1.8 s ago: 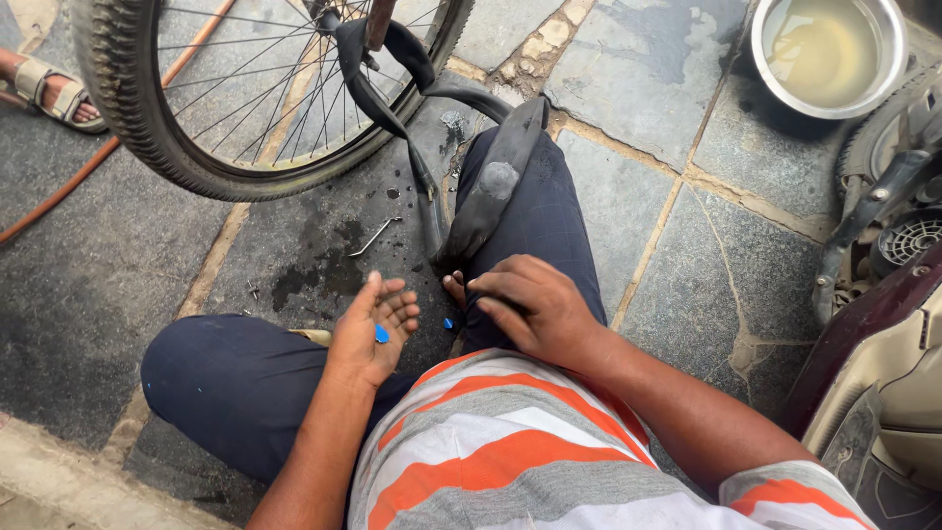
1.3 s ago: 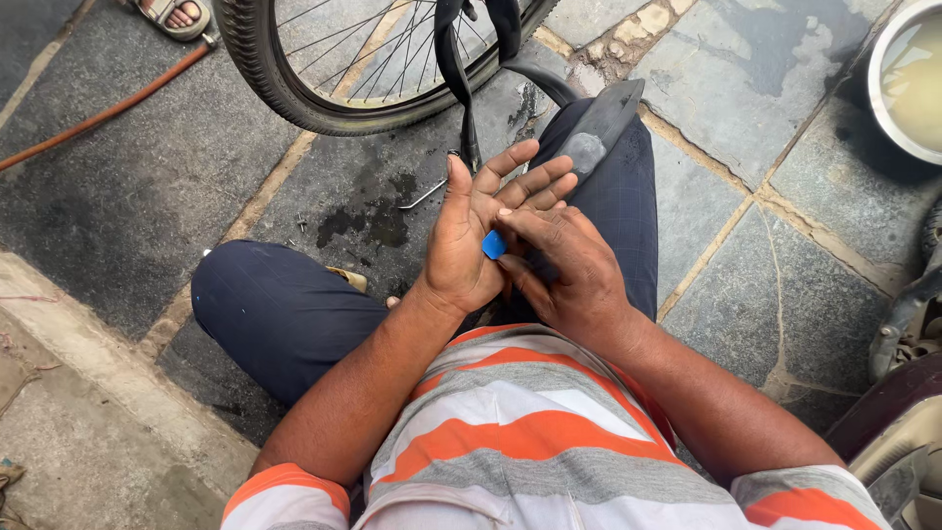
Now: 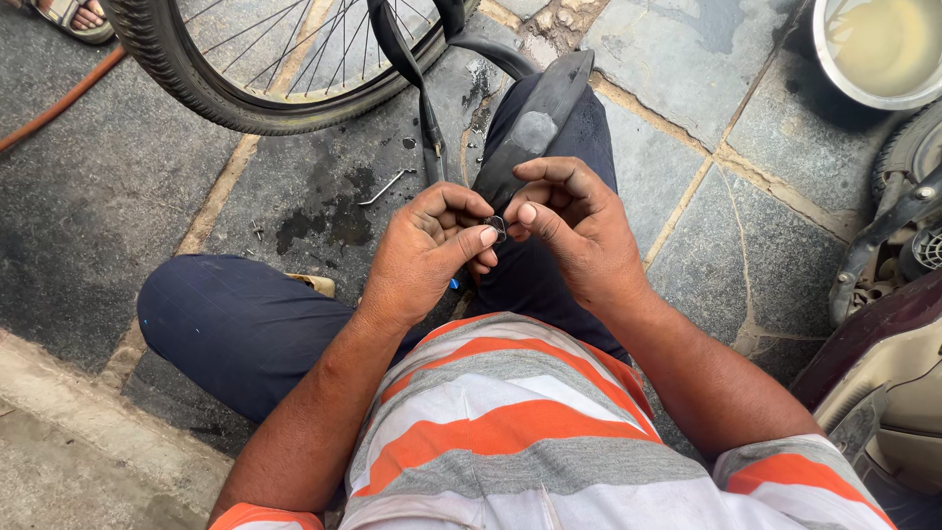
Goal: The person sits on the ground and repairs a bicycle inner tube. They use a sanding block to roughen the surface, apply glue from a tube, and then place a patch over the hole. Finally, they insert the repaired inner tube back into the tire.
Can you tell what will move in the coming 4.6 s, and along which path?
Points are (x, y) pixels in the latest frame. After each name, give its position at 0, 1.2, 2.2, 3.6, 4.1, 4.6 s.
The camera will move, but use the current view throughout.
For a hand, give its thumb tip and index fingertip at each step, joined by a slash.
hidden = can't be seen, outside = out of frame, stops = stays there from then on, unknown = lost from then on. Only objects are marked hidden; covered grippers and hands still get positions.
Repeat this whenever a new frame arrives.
small tube repair patch: (496, 228) (505, 235) (515, 231) (501, 218) (529, 226) (535, 228)
blue patch backing film: hidden hidden (517, 229) hidden (676, 180) (676, 180)
left hand: (489, 230)/(489, 213) (495, 227)/(500, 214) (503, 233)/(502, 221) (481, 222)/(487, 219) (510, 231)/(513, 233) (524, 229)/(526, 235)
right hand: (522, 209)/(520, 171) (523, 235)/(528, 185) (528, 240)/(533, 192) (739, 148)/(746, 105) (534, 263)/(533, 250) (542, 242)/(546, 231)

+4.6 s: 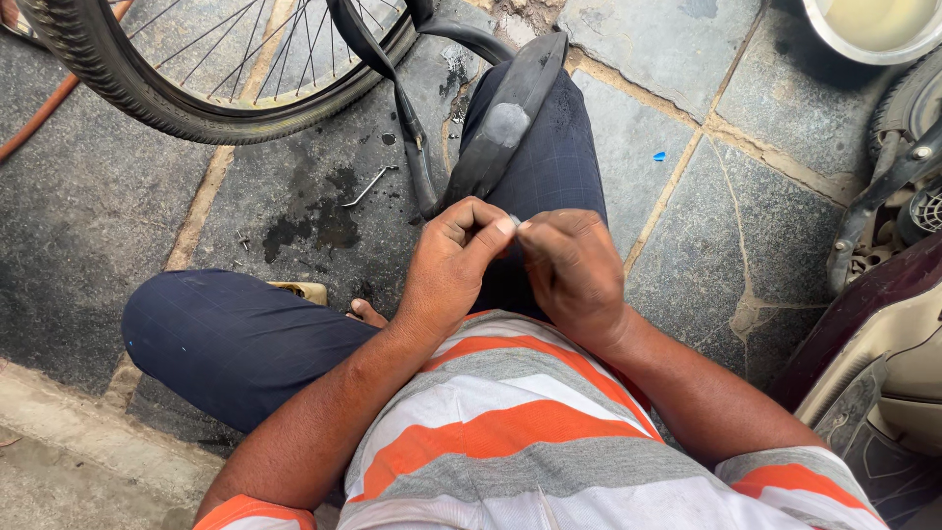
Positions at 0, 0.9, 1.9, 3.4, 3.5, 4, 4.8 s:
black rubber inner tube: (506, 122) (530, 165) (532, 164) (549, 158) (550, 155) (569, 138) (528, 102)
small tube repair patch: (514, 222) hidden (524, 29) (552, 172) (551, 169) (566, 155) hidden
left hand: (504, 223)/(506, 229) (519, 204)/(530, 170) (527, 207)/(535, 175) (546, 212)/(554, 174) (548, 212)/(556, 174) (554, 214)/(558, 148) (530, 177)/(521, 117)

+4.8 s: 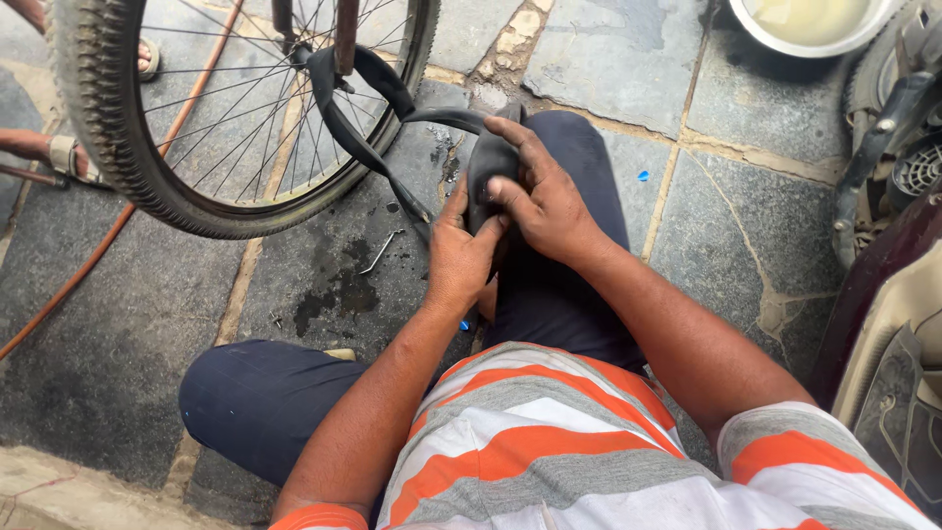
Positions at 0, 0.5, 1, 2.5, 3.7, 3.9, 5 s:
black rubber inner tube: (493, 159) (454, 227) (434, 234) (333, 205) (331, 182) (327, 186) (325, 190)
left hand: (511, 220)/(493, 171) (472, 249)/(490, 231) (445, 245)/(464, 219) (339, 207)/(357, 182) (331, 184)/(349, 164) (332, 185)/(350, 166) (340, 195)/(346, 173)
right hand: (502, 181)/(492, 127) (475, 265)/(446, 237) (468, 263)/(441, 230) (366, 217)/(365, 215) (362, 197)/(357, 205) (365, 203)/(356, 208) (354, 221)/(336, 209)

